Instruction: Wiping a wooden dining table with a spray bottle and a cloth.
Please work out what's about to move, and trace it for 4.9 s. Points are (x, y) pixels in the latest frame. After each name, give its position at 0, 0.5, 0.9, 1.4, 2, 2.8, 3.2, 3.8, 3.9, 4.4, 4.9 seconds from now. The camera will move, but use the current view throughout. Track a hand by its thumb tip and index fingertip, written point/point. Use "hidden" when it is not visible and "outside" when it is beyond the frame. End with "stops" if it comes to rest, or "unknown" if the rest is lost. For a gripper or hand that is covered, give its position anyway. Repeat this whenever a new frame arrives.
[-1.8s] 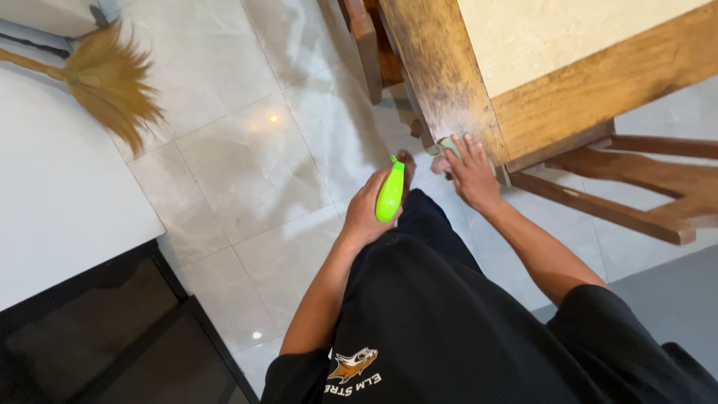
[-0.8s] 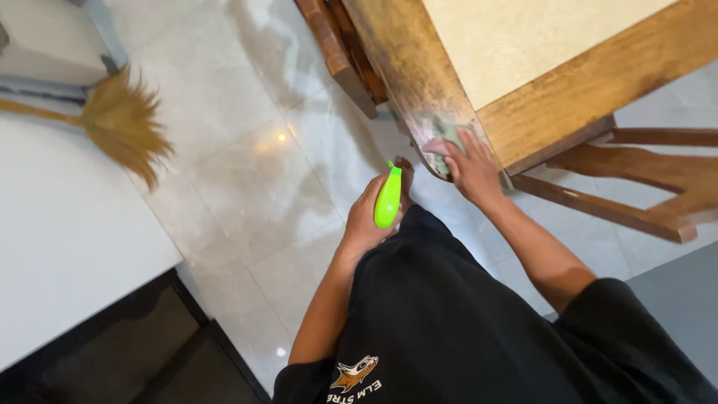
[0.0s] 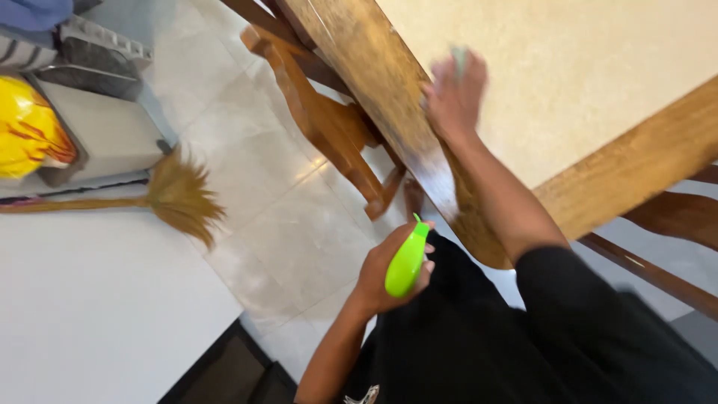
spray bottle with green trigger head: (407, 261) (394, 183) (333, 90) (211, 27) outside outside outside outside outside outside outside
green and pink cloth: (449, 70) (431, 56) (467, 158) (373, 18) (427, 154) outside outside (528, 131) (539, 122) outside outside
left hand: (427, 264)/(425, 225) (395, 183)/(382, 136) (331, 77)/(303, 17) (205, 14)/outside outside outside outside outside outside outside outside
right hand: (423, 85)/(444, 60) (411, 85)/(423, 44) (445, 185)/(471, 148) (357, 52)/(378, 9) (409, 167)/(439, 140) (271, 2)/outside (423, 22)/outside (520, 137)/(544, 139) (529, 123)/(561, 130) outside outside

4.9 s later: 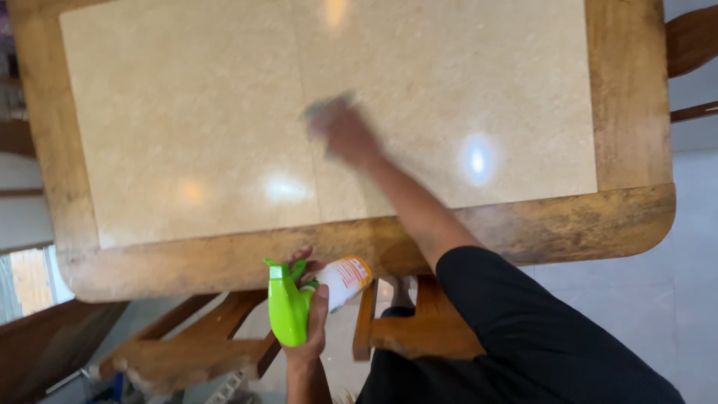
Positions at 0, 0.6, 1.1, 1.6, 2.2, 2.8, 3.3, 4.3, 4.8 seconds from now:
spray bottle with green trigger head: (321, 291) (377, 221) (348, 240) (356, 255) (329, 246) (139, 378) (105, 342) outside (11, 333)
green and pink cloth: (325, 114) (603, 43) (302, 76) (392, 23) (533, 111) (235, 212) (351, 189) (101, 261) (256, 168)
left hand: (325, 284)/(296, 250) (385, 211)/(366, 178) (355, 233)/(332, 205) (364, 248)/(344, 219) (328, 237)/(301, 205) (133, 377)/(86, 357) (99, 333)/(51, 317) outside (6, 325)/outside
right hand: (335, 141)/(320, 124) (578, 40)/(612, 25) (297, 98)/(291, 80) (389, 25)/(394, 12) (503, 126)/(534, 95) (241, 242)/(232, 210) (344, 218)/(347, 181) (111, 290)/(99, 264) (258, 195)/(244, 170)

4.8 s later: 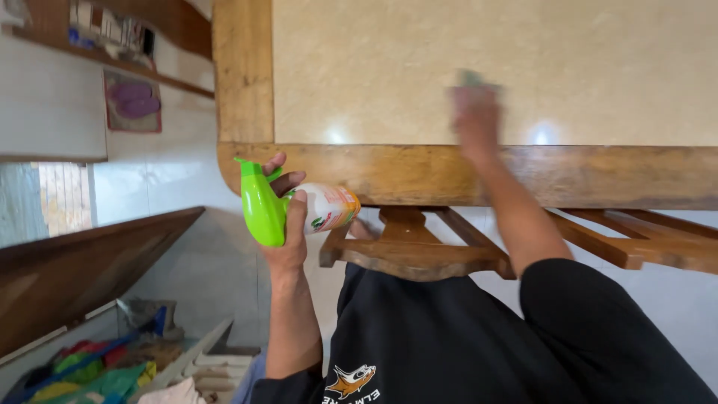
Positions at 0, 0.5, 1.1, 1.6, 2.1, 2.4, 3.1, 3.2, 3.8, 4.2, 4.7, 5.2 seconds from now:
spray bottle with green trigger head: (301, 208) (288, 201) (172, 208) (250, 187) (285, 167) (279, 168) (282, 159) (293, 163) (316, 172) (311, 163) (164, 194) (73, 171)
green and pink cloth: (471, 90) (570, 93) (238, 159) (365, 67) (594, 130) (514, 37) (261, 58) (303, 17) (540, 71) (457, 95) (313, 49) (264, 122)
left hand: (297, 197)/(259, 163) (287, 188)/(255, 156) (175, 197)/(145, 168) (254, 175)/(236, 139) (291, 155)/(275, 118) (286, 158)/(269, 122) (293, 143)/(276, 116) (299, 145)/(283, 119) (323, 151)/(316, 131) (321, 141)/(313, 118) (175, 172)/(166, 153) (82, 154)/(78, 130)
right hand: (459, 121)/(456, 91) (545, 93)/(577, 82) (248, 175)/(233, 166) (363, 96)/(354, 77) (568, 117)/(608, 122) (481, 51)/(509, 25) (268, 78)/(257, 55) (304, 41)/(299, 17) (514, 81)/(546, 62) (440, 122)/(460, 89) (296, 79)/(314, 46) (249, 140)/(266, 112)

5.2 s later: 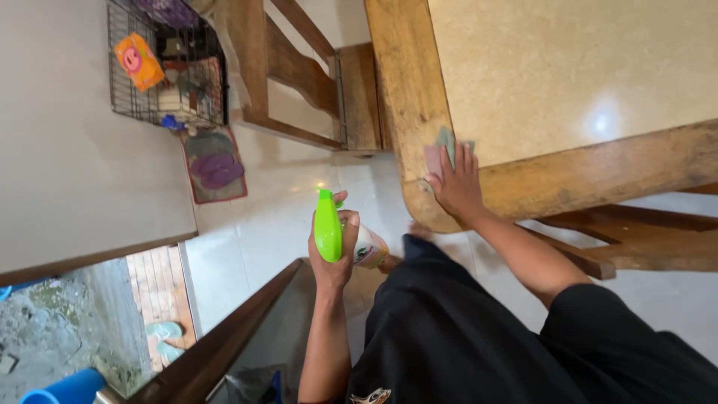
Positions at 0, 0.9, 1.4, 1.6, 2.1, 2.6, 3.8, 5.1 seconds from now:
spray bottle with green trigger head: (348, 238) (289, 74) (252, 18) outside outside outside outside outside
green and pink cloth: (442, 155) outside (397, 47) (419, 119) (435, 161) (466, 160) (490, 163) (524, 150)
left hand: (356, 218)/(341, 197) (312, 71)/(301, 41) (270, 18)/outside outside outside outside outside outside
right hand: (427, 176)/(442, 145) (373, 9)/outside (378, 58)/(404, 38) (399, 120)/(427, 114) (413, 148)/(443, 161) (460, 134)/(483, 159) (482, 136)/(503, 166) (511, 122)/(531, 151)

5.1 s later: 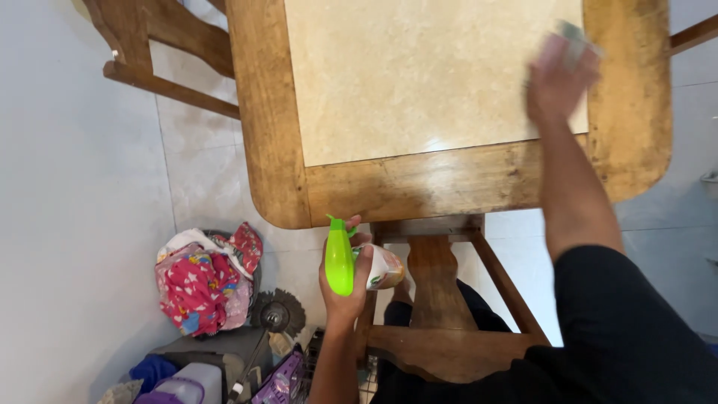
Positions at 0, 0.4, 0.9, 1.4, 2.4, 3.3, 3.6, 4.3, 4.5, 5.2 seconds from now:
spray bottle with green trigger head: (361, 263) (331, 265) (191, 287) (201, 210) (230, 102) (264, 95) (228, 102) (220, 111) (197, 107) (178, 107)
green and pink cloth: (567, 48) (551, 80) (263, 152) (289, 89) (283, 55) outside outside (256, 35) (261, 79) (280, 92)
left hand: (366, 249)/(347, 221) (336, 251)/(322, 221) (199, 274)/(187, 246) (217, 198)/(211, 167) (243, 94)/(233, 62) (277, 85)/(277, 68) (240, 88)/(237, 70) (232, 89)/(225, 66) (208, 84)/(204, 61) (186, 69)/(185, 55)
right hand: (527, 63)/(564, 39) (510, 92)/(547, 67) (256, 181)/(256, 147) (290, 114)/(284, 83) (279, 86)/(271, 58) outside outside (252, 67)/(249, 28) (253, 105)/(252, 71) (266, 102)/(282, 82)

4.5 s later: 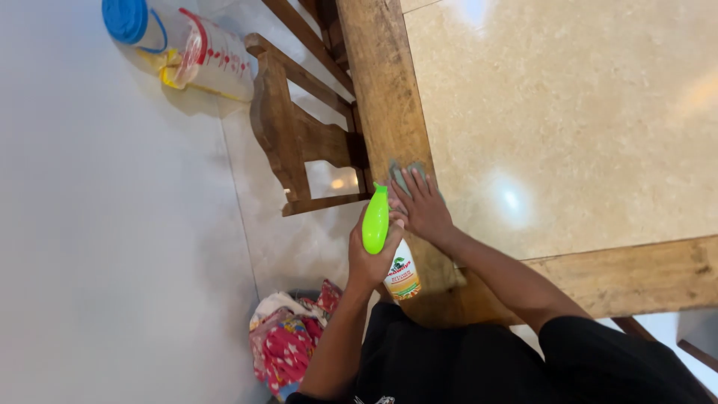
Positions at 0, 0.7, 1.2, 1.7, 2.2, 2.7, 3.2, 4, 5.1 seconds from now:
spray bottle with green trigger head: (390, 249) (343, 231) (341, 163) (322, 110) (226, 20) outside outside outside outside
green and pink cloth: (402, 183) (419, 193) (423, 188) (415, 171) (376, 8) (389, 106) (382, 4) outside outside
left hand: (400, 226)/(391, 201) (355, 198)/(349, 182) (345, 127)/(342, 118) (327, 70)/(327, 58) outside outside outside outside outside
right hand: (393, 208)/(393, 178) (403, 202)/(421, 184) (404, 203)/(422, 184) (382, 183)/(415, 164) (335, 18)/outside (353, 122)/(391, 96) (338, 19)/outside outside outside

